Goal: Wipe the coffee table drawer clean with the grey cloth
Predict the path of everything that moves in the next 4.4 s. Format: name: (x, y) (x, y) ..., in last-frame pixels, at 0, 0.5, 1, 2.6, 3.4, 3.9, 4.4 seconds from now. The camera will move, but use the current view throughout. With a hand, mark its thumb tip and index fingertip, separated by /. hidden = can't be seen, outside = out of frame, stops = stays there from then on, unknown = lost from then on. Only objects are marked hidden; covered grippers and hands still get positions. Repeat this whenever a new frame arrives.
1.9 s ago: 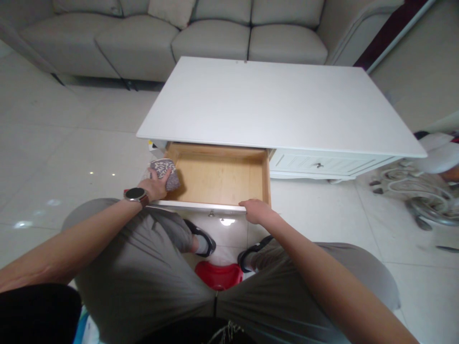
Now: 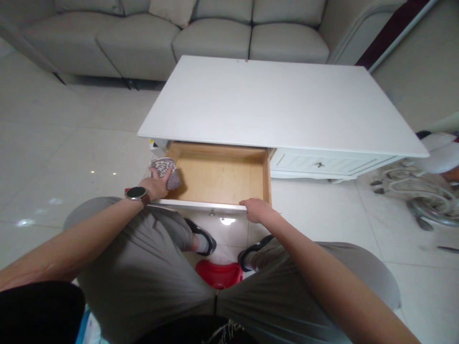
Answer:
grey patterned cloth: (166, 172) (166, 172) (166, 172) (246, 169) (264, 172) (272, 195) (251, 167)
left hand: (171, 187)/(169, 169) (171, 188)/(169, 169) (171, 188)/(169, 169) (254, 163)/(252, 168) (271, 176)/(271, 164) (267, 198)/(273, 197) (244, 176)/(249, 172)

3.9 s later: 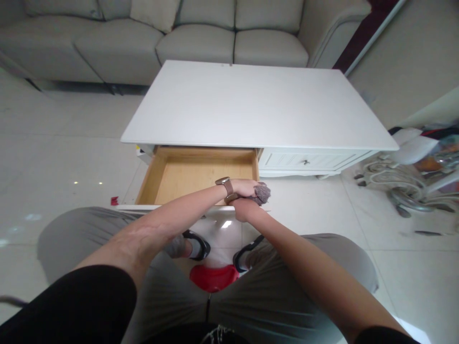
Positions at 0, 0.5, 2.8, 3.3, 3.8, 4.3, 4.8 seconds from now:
grey patterned cloth: (260, 193) (240, 167) (216, 192) (166, 189) (183, 185) (199, 182) (186, 161)
left hand: (256, 197)/(262, 195) (233, 177)/(238, 172) (212, 200)/(216, 201) (159, 196)/(160, 198) unknown
right hand: (238, 212)/(231, 207) (238, 214)/(231, 208) (262, 182)/(264, 178) (260, 184)/(262, 179) (258, 184)/(259, 181) (249, 216)/(239, 202) (250, 201)/(239, 193)

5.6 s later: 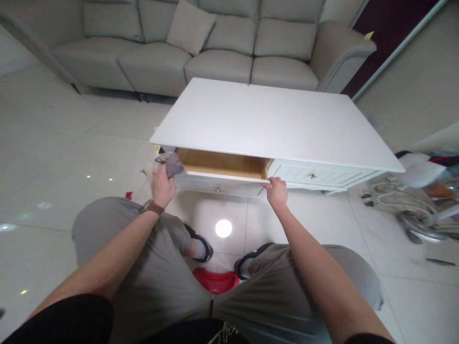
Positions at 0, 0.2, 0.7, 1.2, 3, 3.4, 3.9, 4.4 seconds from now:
grey patterned cloth: (169, 163) (187, 166) (235, 173) (187, 166) (152, 163) (174, 179) (251, 193) (233, 191)
left hand: (172, 175)/(167, 160) (198, 180)/(199, 166) (242, 186)/(246, 173) (193, 180)/(191, 163) (166, 165)/(161, 162) (190, 180)/(190, 179) (262, 197)/(262, 195) (233, 183)/(237, 184)
right hand: (265, 183)/(267, 182) (268, 181)/(269, 179) (268, 181)/(268, 180) (267, 181)/(268, 179) (267, 181)/(268, 178) (267, 181)/(268, 178) (268, 179)/(268, 178) (269, 173)/(268, 181)

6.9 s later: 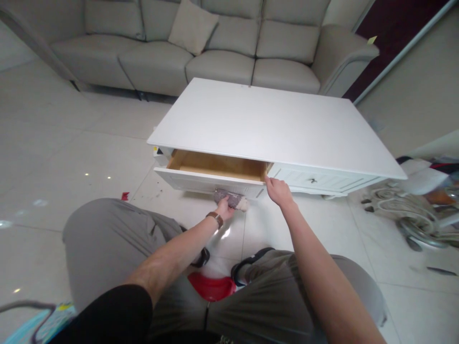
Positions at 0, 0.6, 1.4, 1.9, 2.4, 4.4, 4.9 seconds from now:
grey patterned cloth: hidden (202, 189) (232, 195) (249, 198) (259, 188) (148, 164) (159, 182)

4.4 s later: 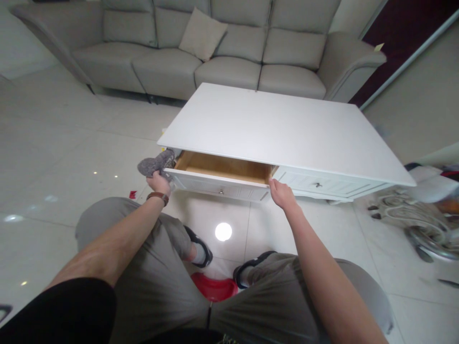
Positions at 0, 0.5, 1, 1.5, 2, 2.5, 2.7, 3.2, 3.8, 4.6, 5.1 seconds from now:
grey patterned cloth: (157, 164) (166, 181) (164, 161) (210, 171) (248, 176) (249, 179) (252, 179) (270, 181) (276, 187) hidden hidden
left hand: (157, 172)/(155, 170) (169, 180)/(168, 178) (171, 176)/(164, 165) (216, 187)/(220, 172) (257, 193)/(261, 182) (216, 186)/(220, 175) (208, 181)/(205, 178) stops
right hand: (270, 180)/(270, 186) (269, 180)/(270, 187) (269, 181)/(270, 187) (269, 182)/(271, 188) (262, 189)/(254, 175) (254, 192)/(249, 176) (259, 189)/(253, 178) (284, 192)/(286, 189) (280, 196)/(281, 190) unknown

